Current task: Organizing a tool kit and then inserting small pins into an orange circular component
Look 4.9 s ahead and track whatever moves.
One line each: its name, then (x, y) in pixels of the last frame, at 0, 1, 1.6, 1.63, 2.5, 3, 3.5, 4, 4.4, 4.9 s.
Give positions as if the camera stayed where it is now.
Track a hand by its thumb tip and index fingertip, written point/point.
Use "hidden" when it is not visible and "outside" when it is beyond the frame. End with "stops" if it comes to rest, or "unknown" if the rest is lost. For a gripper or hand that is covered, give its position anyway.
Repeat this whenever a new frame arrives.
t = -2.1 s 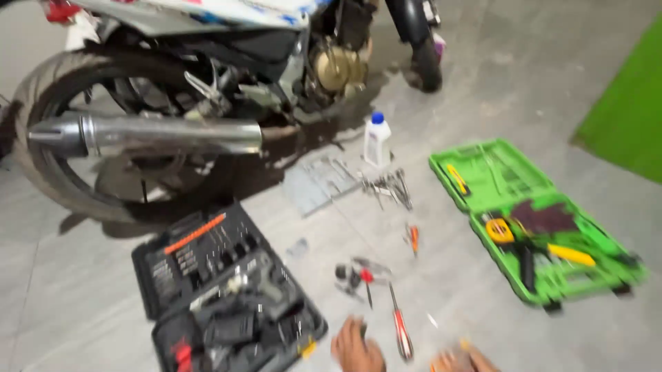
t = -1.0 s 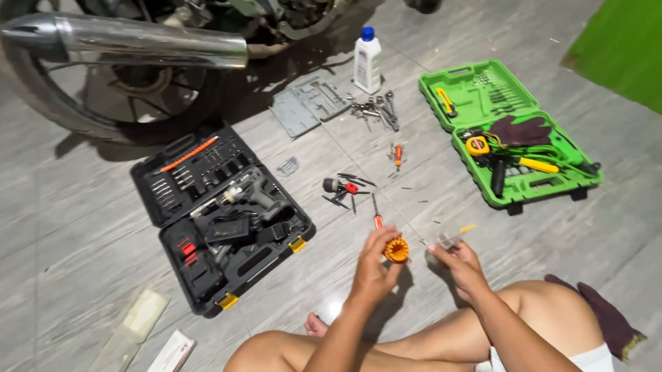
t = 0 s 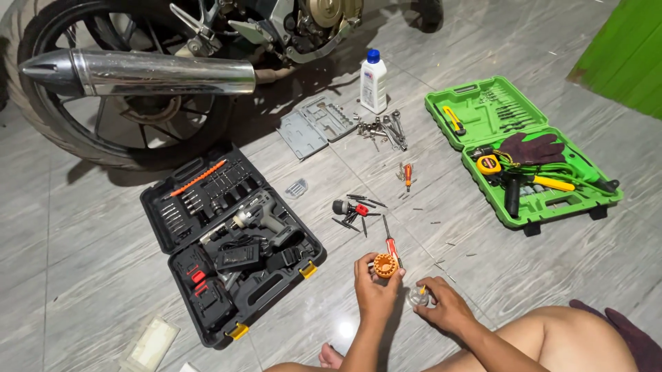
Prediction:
orange round bit holder: (385, 267) (379, 261) (393, 256) (392, 253) (433, 263) (420, 195) (400, 221) (406, 214) (390, 209) (404, 204)
clear plastic lid with yellow tab: (419, 297) (401, 296) stops
small metal screwdriver bit: (450, 244) (450, 244) (453, 243) (452, 242) (478, 239) hidden hidden hidden (398, 194) (408, 193)
left hand: (402, 271)/(378, 256) (394, 265)/(372, 250) (404, 262)/(385, 243) (405, 259)/(385, 241) (453, 280)/(423, 228) (437, 211)/(414, 178) (416, 232)/(402, 205) (419, 223)/(403, 204) (399, 218)/(387, 198) (408, 218)/(402, 191)
right hand: (416, 309)/(417, 287) (399, 313)/(398, 292) (454, 248)/(454, 243) (452, 247)/(452, 242) (475, 241)/(468, 229) (439, 181)/(438, 166) (410, 209)/(414, 199) (428, 204)/(425, 203) (405, 205)/(402, 202) (416, 200)/(413, 195)

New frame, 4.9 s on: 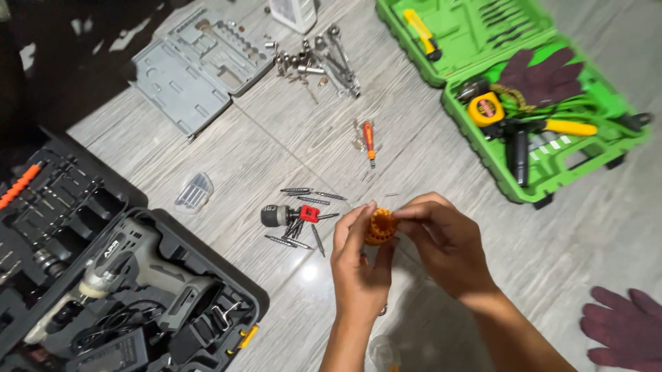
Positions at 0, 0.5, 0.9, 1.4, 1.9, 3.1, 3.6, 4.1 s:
orange round bit holder: (380, 225) (404, 254) (392, 249) (384, 243) (396, 249) (395, 235) (393, 231) (384, 235)
small metal screwdriver bit: (390, 224) (432, 280) (417, 256) (408, 262) (425, 280) (405, 248) (399, 250) hidden
left hand: (388, 244)/(374, 207) (417, 267)/(402, 229) (406, 263)/(377, 232) (405, 265)/(361, 227) (409, 274)/(376, 231) (407, 255)/(379, 217) (407, 251)/(377, 214) (405, 253)/(373, 218)
right hand: (402, 225)/(396, 218) (438, 259)/(432, 245) (437, 244)/(437, 237) (431, 252)/(433, 241) (443, 260)/(436, 247) (418, 234)/(415, 223) (412, 239)/(415, 221) (481, 221)/(485, 205)

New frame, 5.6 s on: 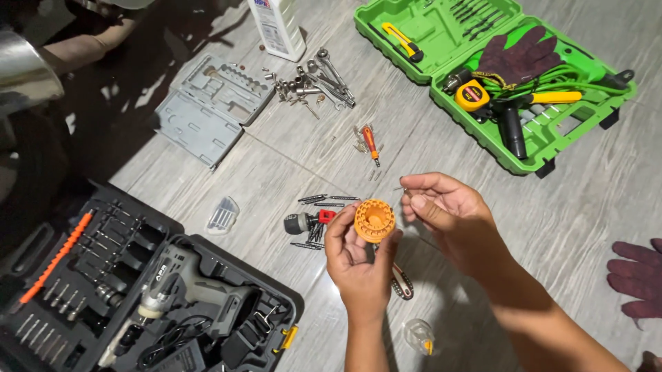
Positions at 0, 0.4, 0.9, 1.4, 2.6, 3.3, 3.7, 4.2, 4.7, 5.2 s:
orange round bit holder: (374, 220) (391, 220) (396, 226) (392, 223) (397, 229) (402, 229) (405, 228) (405, 229) (398, 236) (396, 237)
small metal screwdriver bit: hidden hidden hidden (406, 219) (412, 228) (415, 229) (421, 229) (422, 228) (393, 236) (387, 238)
small metal screwdriver bit: (399, 189) (411, 194) (424, 208) (426, 195) (417, 220) (419, 226) (423, 220) (423, 225) (400, 236) (392, 237)
left hand: (394, 233)/(352, 211) (398, 232)/(373, 217) (413, 243)/(375, 223) (399, 242)/(373, 207) (397, 251)/(377, 214) (406, 253)/(383, 215) (409, 252)/(387, 216) (408, 251)/(389, 215) (369, 243)/(396, 213) (368, 246)/(377, 215)
right hand: (414, 202)/(404, 184) (423, 198)/(414, 195) (439, 212)/(424, 206) (428, 201)/(421, 180) (422, 231)/(424, 215) (428, 233)/(424, 216) (434, 227)/(430, 217) (435, 228)/(425, 212) (425, 245)/(418, 216) (445, 236)/(442, 206)

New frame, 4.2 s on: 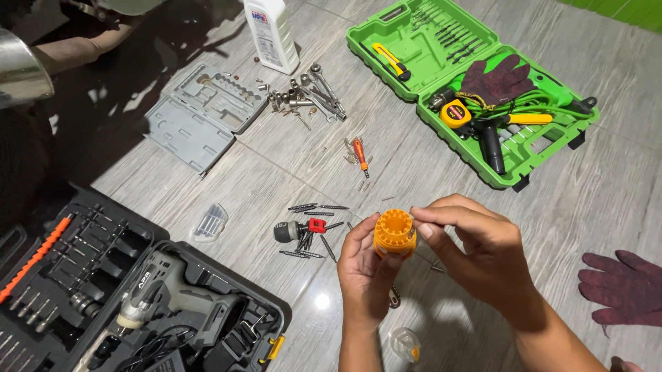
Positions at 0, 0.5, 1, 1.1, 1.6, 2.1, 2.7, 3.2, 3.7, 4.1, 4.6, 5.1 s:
orange round bit holder: (394, 234) (386, 241) (384, 242) (361, 236) (391, 232) (405, 236) (406, 239) (406, 242) (411, 249) (414, 251) (415, 248) (419, 248)
small metal screwdriver bit: (410, 234) (382, 240) (376, 244) (351, 238) (396, 234) (409, 241) (424, 248) (421, 250) (427, 248) hidden hidden hidden
small metal screwdriver bit: (413, 226) (390, 240) (381, 242) (358, 236) (401, 230) (413, 237) (427, 244) (424, 245) (430, 242) hidden hidden hidden
small metal screwdriver bit: hidden hidden hidden hidden (434, 265) (443, 260) (464, 248) (473, 237) (467, 239) (453, 246) (445, 247) (449, 241)
left hand: (396, 254)/(379, 221) (360, 247)/(384, 219) (358, 250)/(367, 221) (343, 253)/(349, 221) (370, 247)/(373, 213) (392, 254)/(387, 219) (396, 256)/(387, 222) (391, 261)/(387, 222) (423, 274)/(396, 227) (431, 277)/(396, 230) (434, 274)/(397, 231) (437, 272)/(399, 232)
right hand: (422, 231)/(414, 216) (414, 247)/(407, 220) (432, 240)/(429, 212) (463, 220)/(461, 201) (439, 278)/(441, 269) (458, 267)/(461, 261) (480, 249)/(495, 248) (469, 256)/(496, 204) (475, 247)/(478, 234) (462, 254)/(469, 247) (460, 254)/(463, 246) (465, 254)/(470, 241)

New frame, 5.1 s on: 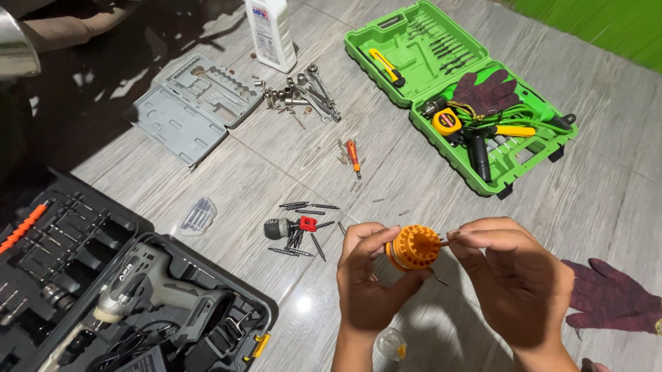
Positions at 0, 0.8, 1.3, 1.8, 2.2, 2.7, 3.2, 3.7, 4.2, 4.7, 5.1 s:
orange round bit holder: (413, 248) (415, 246) (414, 246) (397, 237) (369, 223) (390, 236) (395, 249) (397, 251) (403, 258) stops
small metal screwdriver bit: (425, 267) (425, 267) (425, 267) (425, 267) (430, 265) (450, 256) (500, 235) (477, 236) (461, 245) (441, 256) (441, 248)
left hand: (429, 272)/(395, 231) (429, 269)/(399, 231) (424, 266)/(398, 228) (404, 260)/(378, 219) (377, 242)/(347, 211) (393, 255)/(375, 218) (390, 272)/(385, 228) (396, 272)/(387, 228) (405, 283)/(389, 234) (416, 282)/(382, 240) (418, 277)/(386, 241)
right hand: (458, 255)/(464, 242) (455, 245)/(453, 235) (463, 244)/(447, 234) (484, 234)/(487, 216) (434, 271)/(432, 264) (452, 255)/(451, 251) (488, 237)/(510, 236) (463, 250)/(498, 231) (459, 253)/(476, 243) (447, 270)/(458, 257) (448, 265)/(455, 253)

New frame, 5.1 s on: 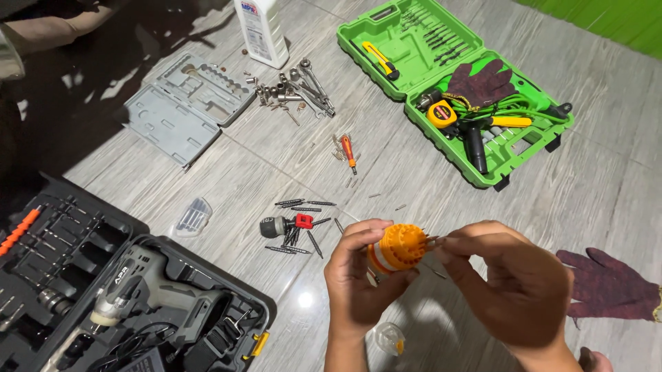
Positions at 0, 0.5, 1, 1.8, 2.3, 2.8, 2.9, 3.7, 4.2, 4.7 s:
orange round bit holder: (397, 249) (406, 249) (389, 231) (358, 227) (362, 230) (369, 239) (370, 240) (389, 263) (397, 272) (404, 272)
small metal screwdriver bit: (434, 243) (442, 242) (419, 223) hidden hidden hidden hidden hidden hidden hidden
left hand: (414, 272)/(380, 237) (420, 264)/(389, 241) (399, 245)/(372, 216) (373, 239)/(342, 211) (380, 245)/(346, 215) (384, 259)/(352, 220) (385, 262)/(354, 221) (403, 293)/(371, 242) (404, 301)/(384, 247) (406, 300)/(397, 248)
right hand: (442, 259)/(449, 248) (453, 258)/(460, 246) (461, 259)/(458, 244) (441, 276)/(438, 275) (442, 273)/(423, 258) (441, 277)/(421, 255) (442, 279)/(424, 255) (455, 273)/(454, 262) (464, 279)/(466, 263) (448, 280)/(451, 263)

